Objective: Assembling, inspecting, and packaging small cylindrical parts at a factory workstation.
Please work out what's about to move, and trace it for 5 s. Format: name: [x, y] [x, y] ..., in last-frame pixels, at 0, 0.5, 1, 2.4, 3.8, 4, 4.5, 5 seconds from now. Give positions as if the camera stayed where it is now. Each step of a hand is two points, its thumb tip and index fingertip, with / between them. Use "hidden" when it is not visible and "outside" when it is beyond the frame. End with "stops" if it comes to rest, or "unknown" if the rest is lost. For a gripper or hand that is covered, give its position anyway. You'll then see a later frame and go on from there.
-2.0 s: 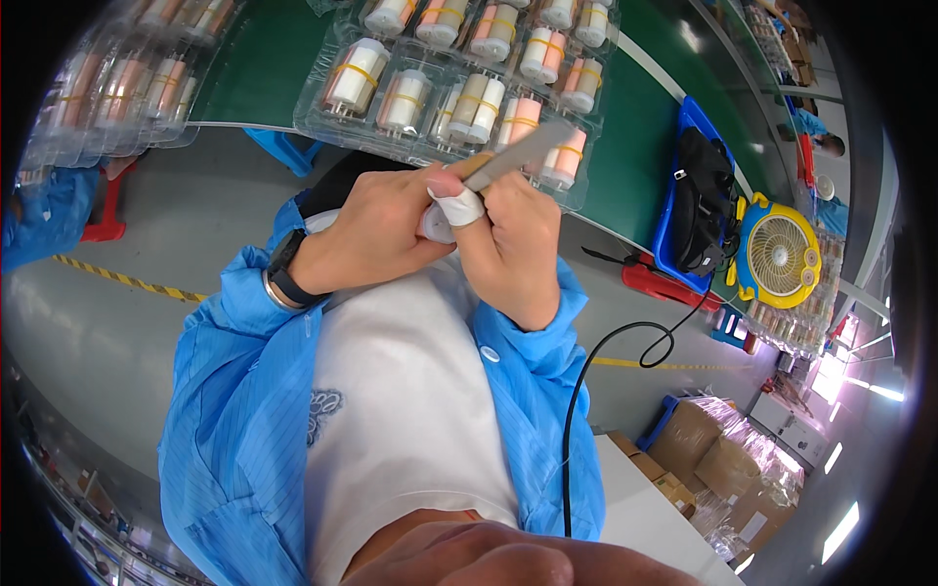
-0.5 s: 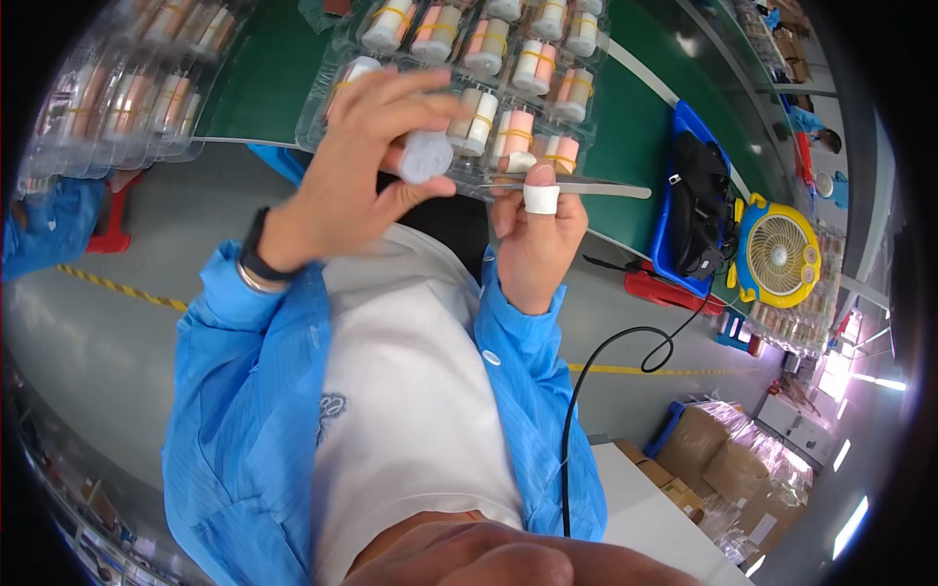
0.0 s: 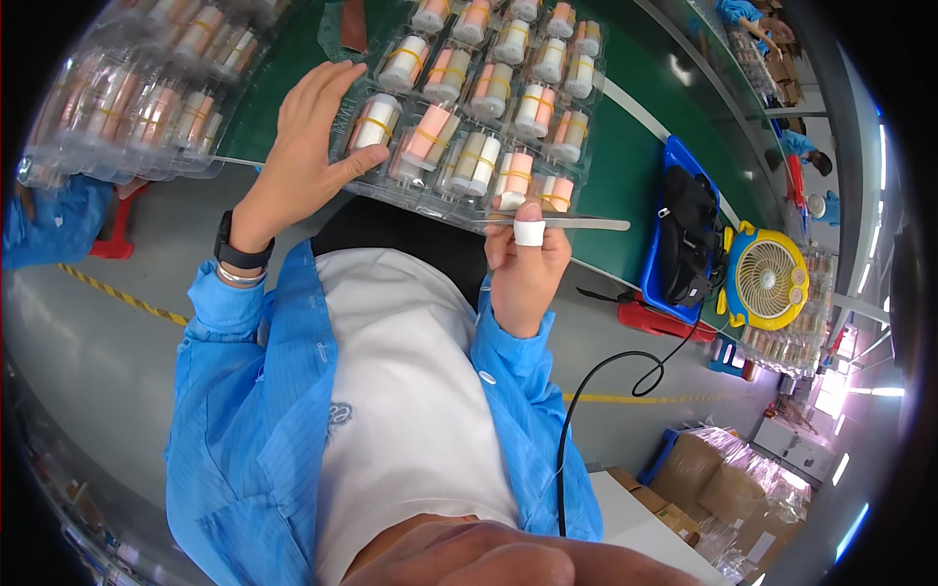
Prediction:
metal tweezers: [550, 223] [551, 238] [500, 138] [569, 269] [544, 301] [545, 299] [525, 289] [555, 283]
rubber-banded bundle of cylinders with white end caps: [374, 126] [369, 126] [182, 392] [472, 252] [462, 267] stops
left hand: [384, 149]/[367, 70] [370, 156]/[369, 102] [208, 437]/[227, 436] [480, 269]/[480, 232] [478, 284]/[466, 250] [476, 284]/[465, 251] [466, 275]/[460, 251] [476, 293]/[465, 255]
right hand: [528, 206]/[503, 204] [495, 213]/[508, 193] [432, 120]/[442, 112] [522, 256]/[527, 240] [477, 275]/[489, 263] [475, 271]/[483, 272] [447, 275]/[460, 264] [486, 268]/[488, 257]

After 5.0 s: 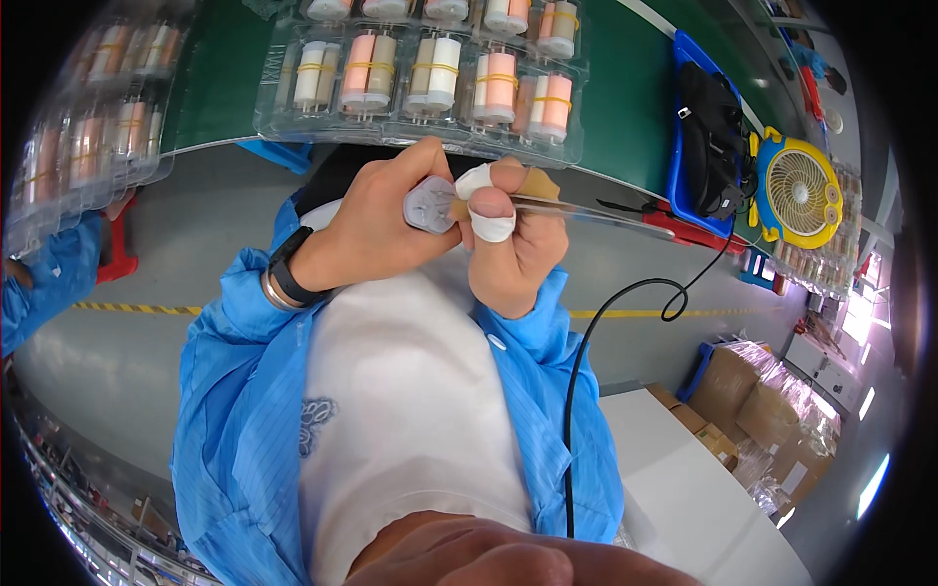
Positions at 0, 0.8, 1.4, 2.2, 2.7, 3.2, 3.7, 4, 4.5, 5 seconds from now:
metal tweezers: [560, 209] [555, 214] [551, 206] [567, 218] [561, 211] [557, 206] [555, 209] [552, 212] [551, 214] [503, 155]
rubber-banded bundle of cylinders with white end caps: [431, 205] [433, 210] [436, 211] [450, 198] [448, 198] [443, 199] [443, 200] [443, 201] [441, 202] [428, 206]
left hand: [469, 230]/[447, 188] [467, 234]/[450, 195] [466, 229]/[447, 195] [471, 211]/[445, 170] [470, 211]/[440, 173] [469, 213]/[440, 174] [470, 213]/[441, 174] [469, 213]/[441, 174] [471, 218]/[441, 176] [449, 204]/[434, 176]
right hand: [467, 202]/[470, 187] [458, 200]/[464, 189] [464, 192]/[466, 195] [490, 198]/[478, 188] [485, 190]/[484, 178] [461, 193]/[463, 192] [472, 190]/[473, 179] [474, 196]/[469, 183] [462, 194]/[465, 190] [426, 188]/[436, 179]

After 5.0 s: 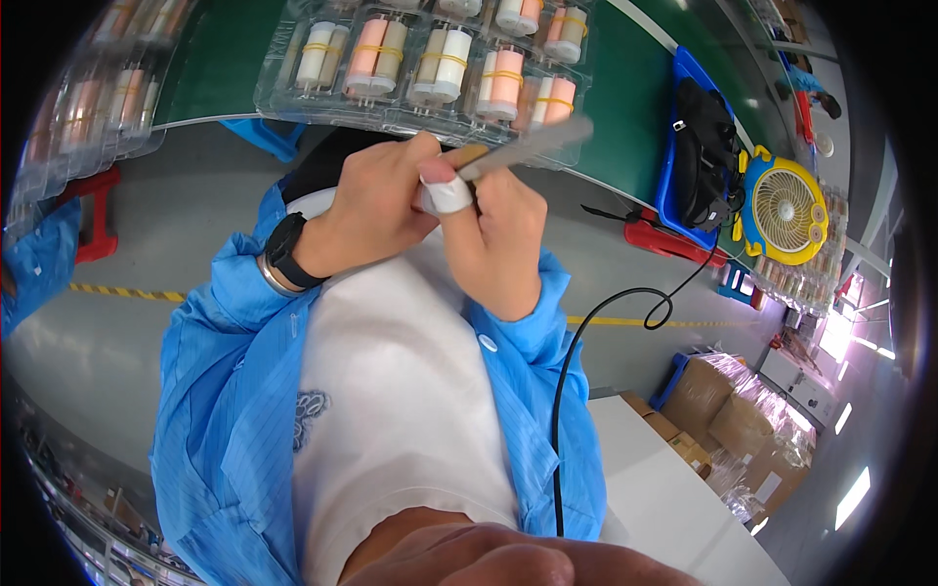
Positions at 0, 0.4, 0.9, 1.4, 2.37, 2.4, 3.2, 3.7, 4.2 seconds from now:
metal tweezers: [510, 152] [552, 190] [543, 199] [542, 199] [562, 208] stops
left hand: [446, 198]/[436, 168] [462, 217]/[441, 176] [465, 220]/[443, 175] [462, 216]/[438, 176] [452, 231]/[444, 189] stops
right hand: [431, 178]/[440, 171] [469, 175]/[457, 174] [455, 179]/[455, 172] [441, 188]/[451, 180] [490, 189]/[478, 179] stops

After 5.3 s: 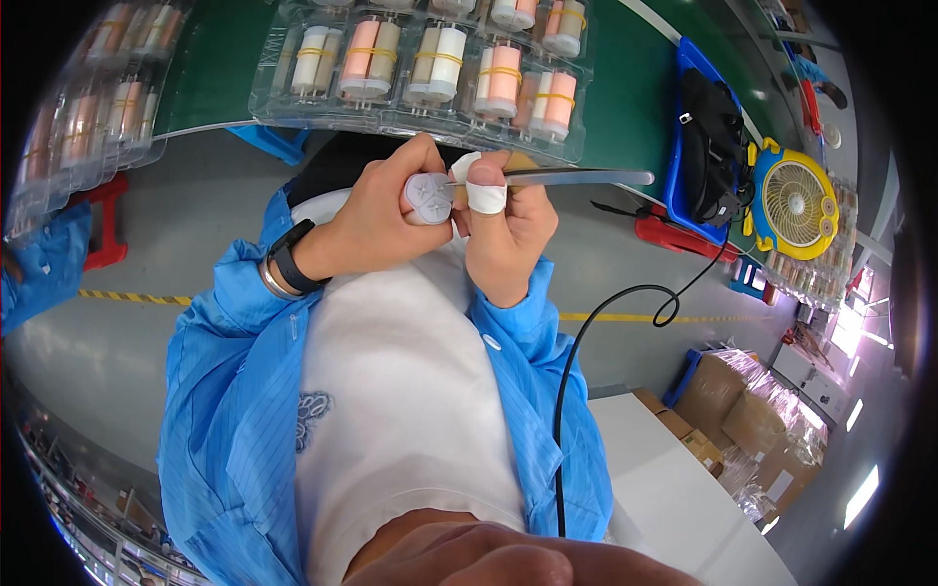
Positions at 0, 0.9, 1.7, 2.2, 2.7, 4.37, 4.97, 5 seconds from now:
metal tweezers: [548, 177] [546, 177] [557, 192] [552, 192] [551, 190] [563, 198] [565, 184] [567, 184]
right hand: [478, 172]/[470, 164] [465, 175]/[464, 171] [492, 173]/[474, 170] [485, 177]/[469, 174] [483, 178]/[468, 172] [519, 171]/[528, 140] [526, 172]/[516, 143] [528, 178]/[511, 150]

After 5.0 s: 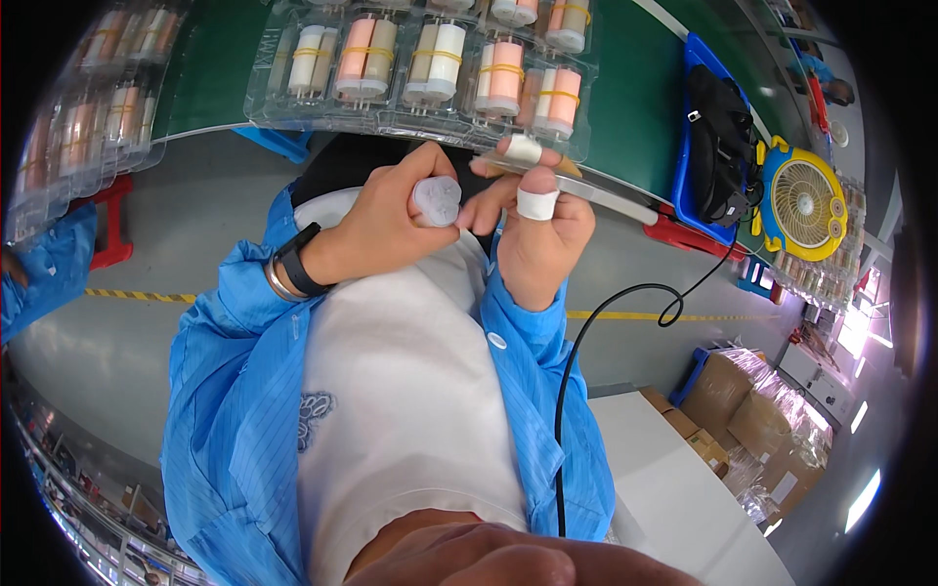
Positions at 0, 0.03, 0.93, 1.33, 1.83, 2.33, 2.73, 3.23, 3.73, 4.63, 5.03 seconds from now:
metal tweezers: [569, 185] [572, 184] [546, 196] [566, 203] [557, 215] [550, 209] [548, 207] [547, 200] [547, 187] [540, 197] [552, 199]
right hand: [529, 172]/[519, 143] [531, 179]/[514, 150] [493, 188]/[489, 165] [522, 187]/[505, 179] [487, 198]/[478, 192] [480, 194]/[473, 186] [485, 191]/[472, 193] [497, 188]/[473, 178] [506, 175]/[478, 174] [486, 183]/[468, 178] [514, 178]/[495, 159]

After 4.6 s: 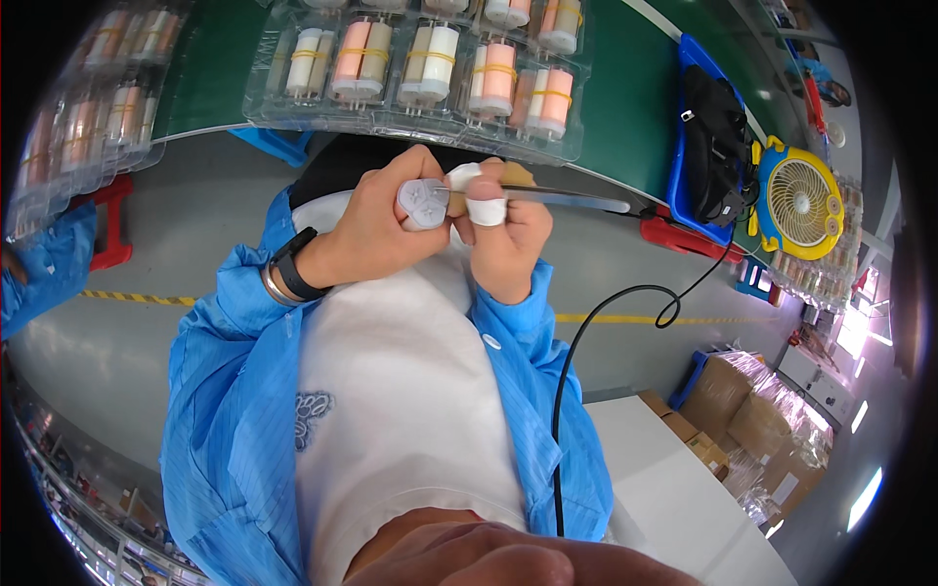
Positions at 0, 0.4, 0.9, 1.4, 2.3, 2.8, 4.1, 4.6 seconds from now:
metal tweezers: [533, 196] [545, 198] [546, 188] [589, 187] [533, 216] [538, 205] [527, 188] [533, 199]
left hand: [446, 222]/[433, 194] [448, 223]/[439, 194] [451, 220]/[436, 189] [454, 217]/[446, 177] [456, 211]/[433, 182] [456, 215]/[434, 184] [447, 207]/[431, 170] [447, 206]/[426, 166]
right hand: [480, 182]/[462, 178] [507, 178]/[489, 159] [522, 173]/[488, 166] [573, 170]/[538, 168] [452, 189]/[449, 186] [449, 181]/[454, 181] [451, 171]/[456, 166] [468, 176]/[463, 165]

